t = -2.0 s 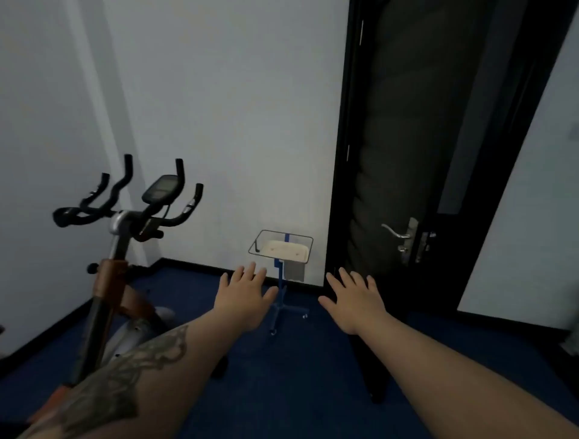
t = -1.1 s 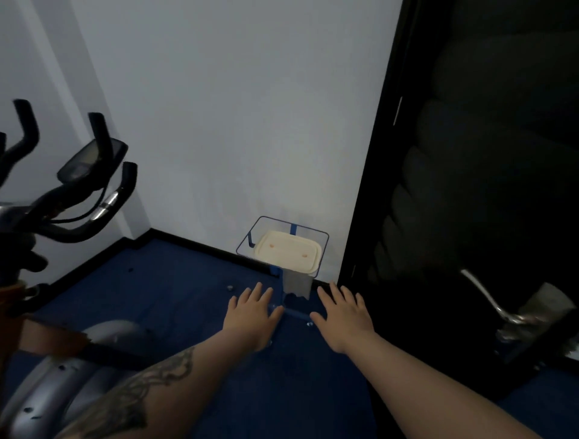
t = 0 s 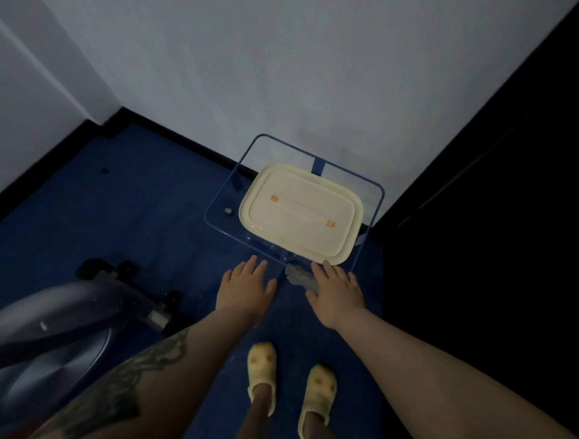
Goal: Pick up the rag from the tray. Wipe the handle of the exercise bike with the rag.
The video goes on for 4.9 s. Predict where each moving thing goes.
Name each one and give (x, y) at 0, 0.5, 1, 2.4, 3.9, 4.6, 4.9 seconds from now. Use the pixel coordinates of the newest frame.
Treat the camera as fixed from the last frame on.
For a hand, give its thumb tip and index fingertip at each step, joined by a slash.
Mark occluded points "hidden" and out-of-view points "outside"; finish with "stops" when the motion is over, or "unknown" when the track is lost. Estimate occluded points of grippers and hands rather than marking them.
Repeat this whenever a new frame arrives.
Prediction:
small gray rag: (300, 277) (300, 280) (281, 284) outside hidden outside outside
left hand: (273, 276)/(263, 255) (264, 287)/(256, 270) (214, 308)/(205, 294) unknown
right hand: (307, 286)/(315, 257) (313, 278)/(310, 283) (282, 285)/(288, 285) unknown

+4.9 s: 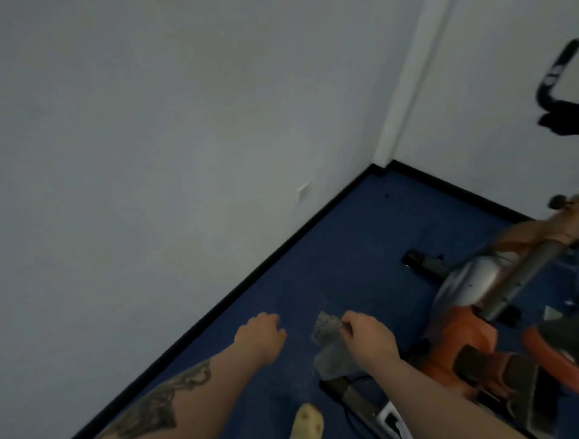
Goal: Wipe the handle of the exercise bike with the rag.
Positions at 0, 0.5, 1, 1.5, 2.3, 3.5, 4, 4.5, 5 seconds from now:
small gray rag: (331, 347) (374, 253) (400, 196) (460, 206) outside (566, 120) outside (566, 130) outside
left hand: (283, 325)/(277, 320) (336, 240)/(334, 239) (374, 187)/(374, 190) (442, 190)/(443, 194) (563, 92)/(574, 88) (555, 101)/(568, 104) (556, 100)/(573, 99) (557, 99)/(571, 97) (548, 103)/(560, 107)
right hand: (342, 323)/(345, 330) (384, 242)/(383, 248) (415, 190)/(413, 195) (479, 201)/(474, 206) outside outside outside outside/(574, 132) outside

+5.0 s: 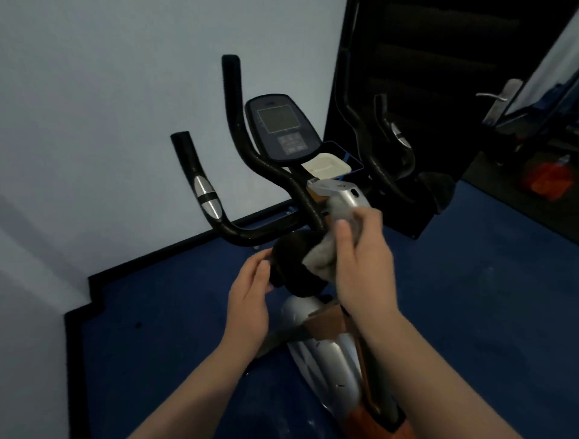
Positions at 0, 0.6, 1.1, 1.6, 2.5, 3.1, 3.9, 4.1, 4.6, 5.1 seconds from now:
small gray rag: (330, 240) (281, 272) (361, 244) (273, 120) (245, 77) (248, 129) (223, 70) (227, 95) (248, 113) (236, 108)
left hand: (263, 259)/(278, 249) (258, 267)/(284, 259) (271, 257)/(273, 239) (227, 122)/(229, 99) (225, 80)/(221, 58) (251, 124)/(235, 110) (247, 140)/(226, 108) (252, 148)/(229, 115) (260, 158)/(236, 123) (249, 158)/(246, 121)
right hand: (340, 219)/(343, 212) (287, 285)/(278, 267) (366, 236)/(354, 224) (273, 91)/(273, 85) (233, 89)/(240, 76) (253, 143)/(249, 149) (218, 74)/(219, 62) (229, 104)/(222, 91) (245, 107)/(230, 97) (238, 85)/(241, 70)

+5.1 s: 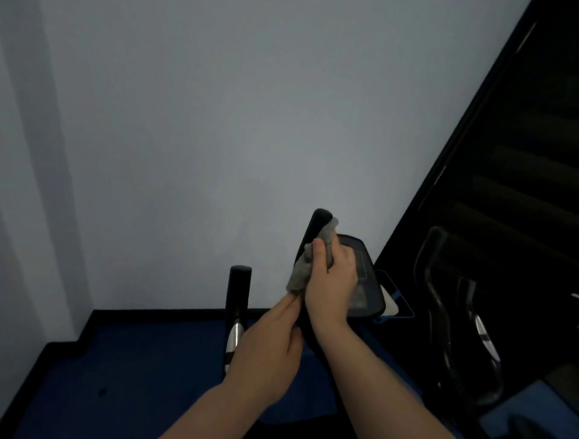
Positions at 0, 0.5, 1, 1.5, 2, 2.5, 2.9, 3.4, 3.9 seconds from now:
small gray rag: (309, 258) (307, 294) (327, 335) (360, 399) outside outside (388, 436) (367, 434) outside
left hand: (302, 323)/(316, 285) (299, 353)/(314, 322) (320, 399)/(337, 373) outside/(360, 438) outside outside outside/(351, 430) outside/(343, 432) outside/(325, 423)
right hand: (320, 240)/(329, 223) (304, 280)/(322, 308) (318, 338)/(338, 353) (348, 390)/(367, 419) outside outside (393, 405)/(399, 387) (355, 436)/(367, 402) outside

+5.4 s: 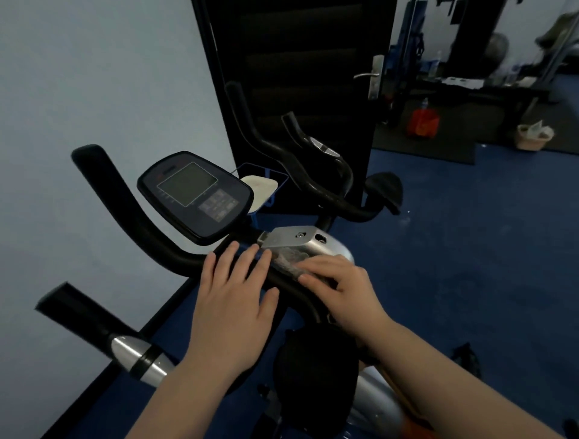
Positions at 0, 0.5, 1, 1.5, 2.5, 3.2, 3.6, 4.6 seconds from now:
small gray rag: (291, 262) (282, 260) (292, 275) (239, 300) (234, 338) (201, 352) (169, 397) (126, 362)
left hand: (276, 281)/(269, 239) (272, 279)/(268, 239) (235, 300)/(245, 263) (164, 356)/(185, 330) (168, 341)/(184, 344) (138, 367)/(166, 334) (117, 355)/(140, 318) (37, 351)/(45, 288)
right hand: (300, 273)/(292, 263) (287, 250)/(286, 258) (272, 251)/(266, 250) (236, 312)/(244, 299) (225, 325)/(242, 329) (205, 342)/(210, 348) (184, 349)/(179, 352) (137, 313)/(150, 315)

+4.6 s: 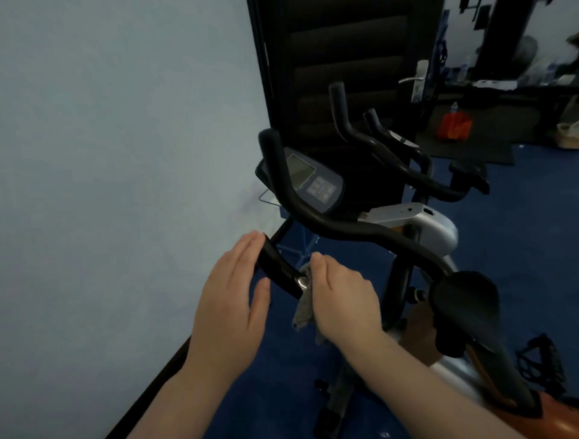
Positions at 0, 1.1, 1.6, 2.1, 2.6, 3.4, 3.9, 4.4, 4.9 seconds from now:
small gray rag: (305, 300) (249, 238) (269, 259) (339, 312) (350, 315) (370, 323) (404, 265) (363, 297) (358, 311)
left hand: (267, 276)/(264, 232) (232, 277)/(247, 257) (252, 263)/(271, 232) (298, 273)/(311, 267) (331, 290)/(340, 285) (329, 288)/(339, 289) (329, 284)/(337, 289) (322, 293)/(330, 281) (316, 291)/(324, 276)
right hand: (316, 258)/(312, 266) (249, 253)/(245, 226) (268, 259)/(285, 237) (342, 306)/(349, 290) (360, 297)/(375, 280) (386, 319)/(413, 308) (390, 265)/(406, 257) (382, 302)/(360, 284) (378, 293)/(359, 301)

